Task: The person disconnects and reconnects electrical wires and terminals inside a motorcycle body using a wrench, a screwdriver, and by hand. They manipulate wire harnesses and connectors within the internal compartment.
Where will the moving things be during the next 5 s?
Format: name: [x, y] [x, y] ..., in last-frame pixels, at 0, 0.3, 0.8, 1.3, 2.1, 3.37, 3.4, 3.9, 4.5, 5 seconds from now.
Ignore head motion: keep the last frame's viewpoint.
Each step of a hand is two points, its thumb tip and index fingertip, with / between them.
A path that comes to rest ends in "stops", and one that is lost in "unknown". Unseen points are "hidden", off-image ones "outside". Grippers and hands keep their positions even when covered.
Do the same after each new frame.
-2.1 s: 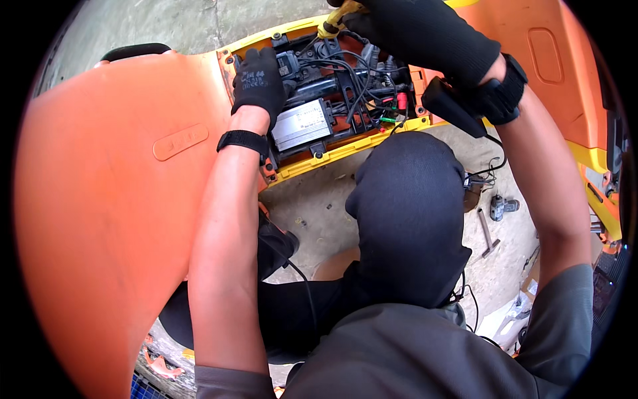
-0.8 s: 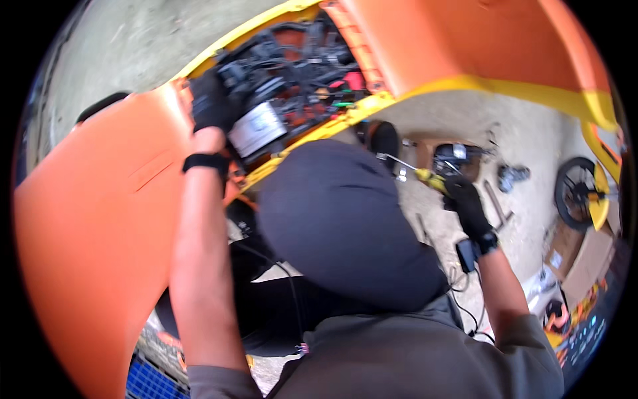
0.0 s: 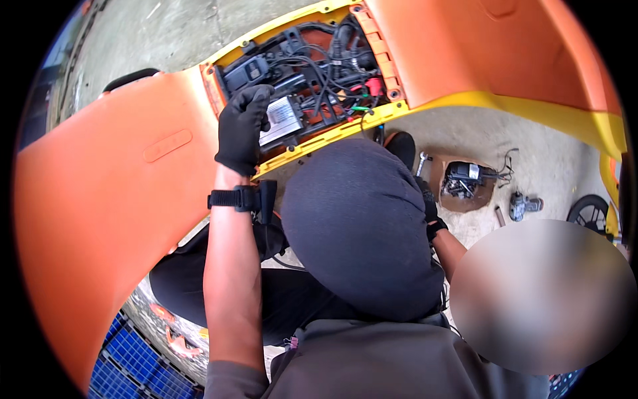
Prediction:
silver wrench: [421, 166] [412, 155] [404, 151] [400, 155] [400, 146] [407, 144] [407, 144] [405, 137] [383, 113] hidden
left hand: [264, 90]/[272, 89] [263, 81]/[266, 71] [278, 80]/[273, 70] [253, 74]/[263, 62] [265, 62]/[265, 54] [276, 83]/[273, 74] [275, 79]/[271, 73] [278, 77]/[270, 73] [267, 83]/[256, 74] [282, 74]/[261, 69]
right hand: [406, 189]/[412, 179] [408, 174]/[418, 168] [410, 174]/[420, 175] [416, 180]/[421, 179] [414, 183]/[419, 182] [413, 193]/[417, 191] [413, 193]/[417, 191] [420, 196]/[421, 192] [405, 133]/[399, 109] [285, 52]/[275, 50]

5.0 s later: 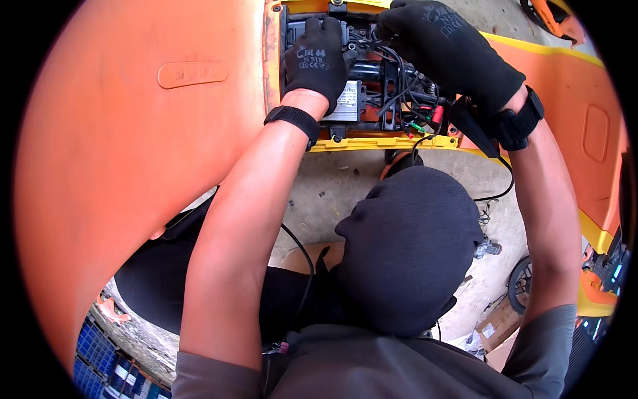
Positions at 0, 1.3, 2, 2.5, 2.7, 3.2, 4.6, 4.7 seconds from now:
yellow and black screwdriver: hidden hidden hidden [386, 229] [421, 234] [435, 92] [431, 84] [433, 82]
silver wrench: hidden hidden [331, 57] [314, 53] [308, 54] [306, 55] [315, 53] [320, 52]
left hand: [348, 52]/[332, 36] [368, 73]/[360, 49] [361, 52]/[348, 50] [345, 51]/[340, 49] [339, 55]/[334, 51] [341, 55]/[336, 52] [353, 48]/[344, 47] [357, 46]/[347, 46]
right hand: [403, 42]/[390, 33] [358, 53]/[364, 54] [428, 222]/[426, 225] [377, 239]/[386, 235] [416, 253]/[420, 246] [443, 119]/[453, 92] [443, 101]/[445, 84] [446, 99]/[450, 89]

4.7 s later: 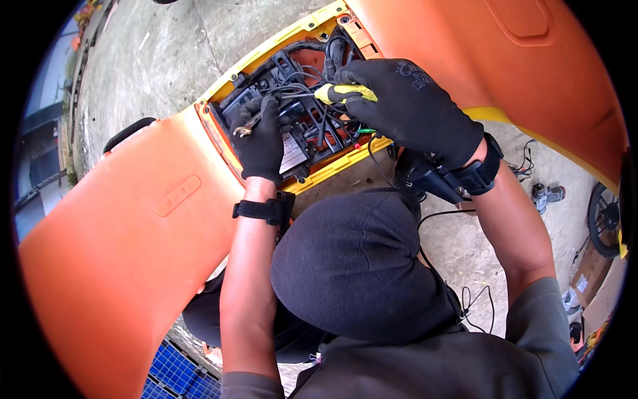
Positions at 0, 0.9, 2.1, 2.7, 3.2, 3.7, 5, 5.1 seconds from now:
yellow and black screwdriver: [328, 94] [301, 59] [301, 69] [306, 65] [302, 57] [285, 55] [296, 88] [301, 78]
silver wrench: [250, 124] [250, 130] [253, 132] [244, 111] [241, 98] [240, 97] [236, 101] [232, 106]
left hand: [272, 99]/[270, 101] [262, 106]/[272, 107] [268, 119]/[268, 112] [260, 105]/[266, 98] [261, 94]/[270, 101] [260, 88]/[272, 98] [258, 96]/[266, 96] [257, 98]/[264, 96]
right hand: [351, 98]/[352, 84] [307, 36]/[317, 8] [310, 46]/[320, 18] [316, 41]/[330, 18] [311, 31]/[324, 8] [284, 19]/outside [305, 66]/[319, 41] [315, 53]/[328, 31]

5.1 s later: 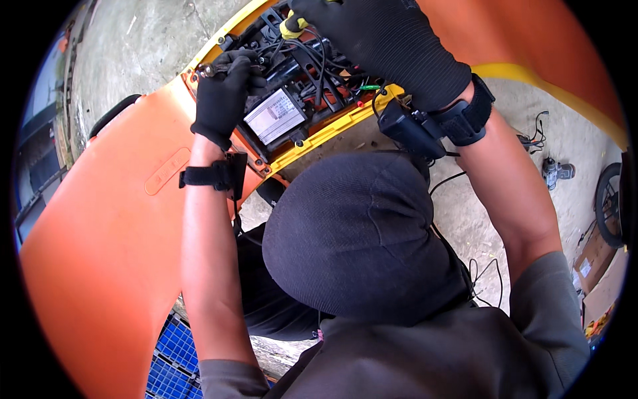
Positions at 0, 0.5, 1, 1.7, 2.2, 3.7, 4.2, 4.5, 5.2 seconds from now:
yellow and black screwdriver: [292, 27] [292, 19] [290, 17] [281, 11] [242, 5] [267, 19] [275, 19] [282, 12] [308, 40]
silver wrench: [220, 70] [229, 73] [223, 62] [222, 51] [216, 50] [233, 58] [229, 55] [229, 56] [231, 72]
left hand: [247, 58]/[256, 57] [248, 65]/[255, 59] [247, 54]/[249, 56] [245, 40]/[247, 48] [241, 40]/[244, 46] [257, 51]/[258, 54] [254, 51]/[254, 54] [252, 53]/[252, 55] [254, 65]/[253, 64]
right hand: outside outside outside outside outside outside outside outside [326, 18]/[359, 4]

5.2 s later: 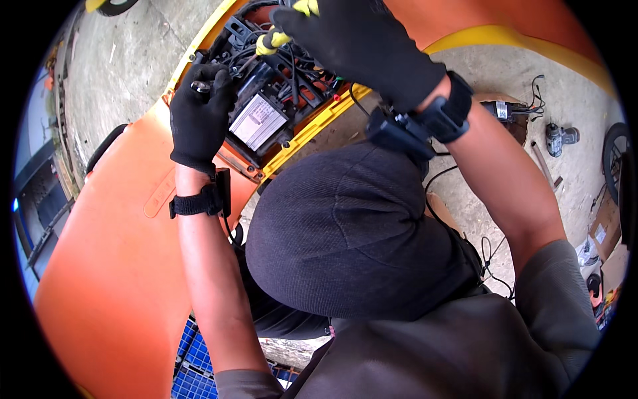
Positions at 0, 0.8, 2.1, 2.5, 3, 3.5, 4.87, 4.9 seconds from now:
yellow and black screwdriver: [270, 42] [288, 96] [229, 27] [208, 24] [200, 32] [220, 23] [217, 7] [211, 5]
silver wrench: [206, 86] [196, 88] [186, 68] [187, 66] [187, 69] [196, 71] [162, 82] [163, 77]
left hand: [227, 74]/[227, 74] [218, 78]/[219, 75] [211, 53]/[221, 65] [214, 54]/[220, 66] [211, 54]/[221, 65] [222, 57]/[227, 65] [187, 63]/[197, 71] [186, 57]/[197, 67]
right hand: [284, 16]/outside [302, 117]/[323, 90] outside outside outside outside outside outside

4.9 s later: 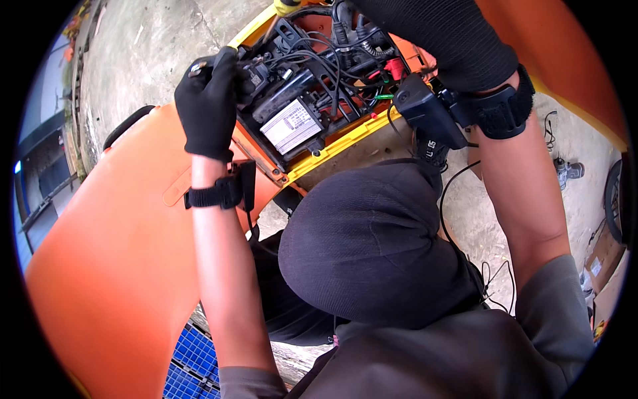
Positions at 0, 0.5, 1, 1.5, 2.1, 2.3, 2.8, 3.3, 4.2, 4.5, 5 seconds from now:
yellow and black screwdriver: [285, 7] [371, 54] [478, 184] [470, 167] [469, 168] stops
silver wrench: [203, 68] [255, 106] [279, 86] [259, 104] [230, 67] [225, 68] [244, 65] [232, 93] [259, 56] [261, 52] [255, 53]
left hand: [231, 52]/[239, 64] [255, 77]/[262, 95] [291, 79]/[288, 72] [287, 88]/[293, 74] [253, 64]/[252, 54] [248, 65]/[248, 53] [252, 62]/[251, 53] [229, 62]/[241, 48] [263, 55]/[262, 52] [268, 57]/[262, 57] [261, 57]/[254, 59]
right hand: outside [421, 40]/[415, 22] [509, 198]/[498, 189] [476, 193]/[479, 184] [473, 197]/[478, 186] stops

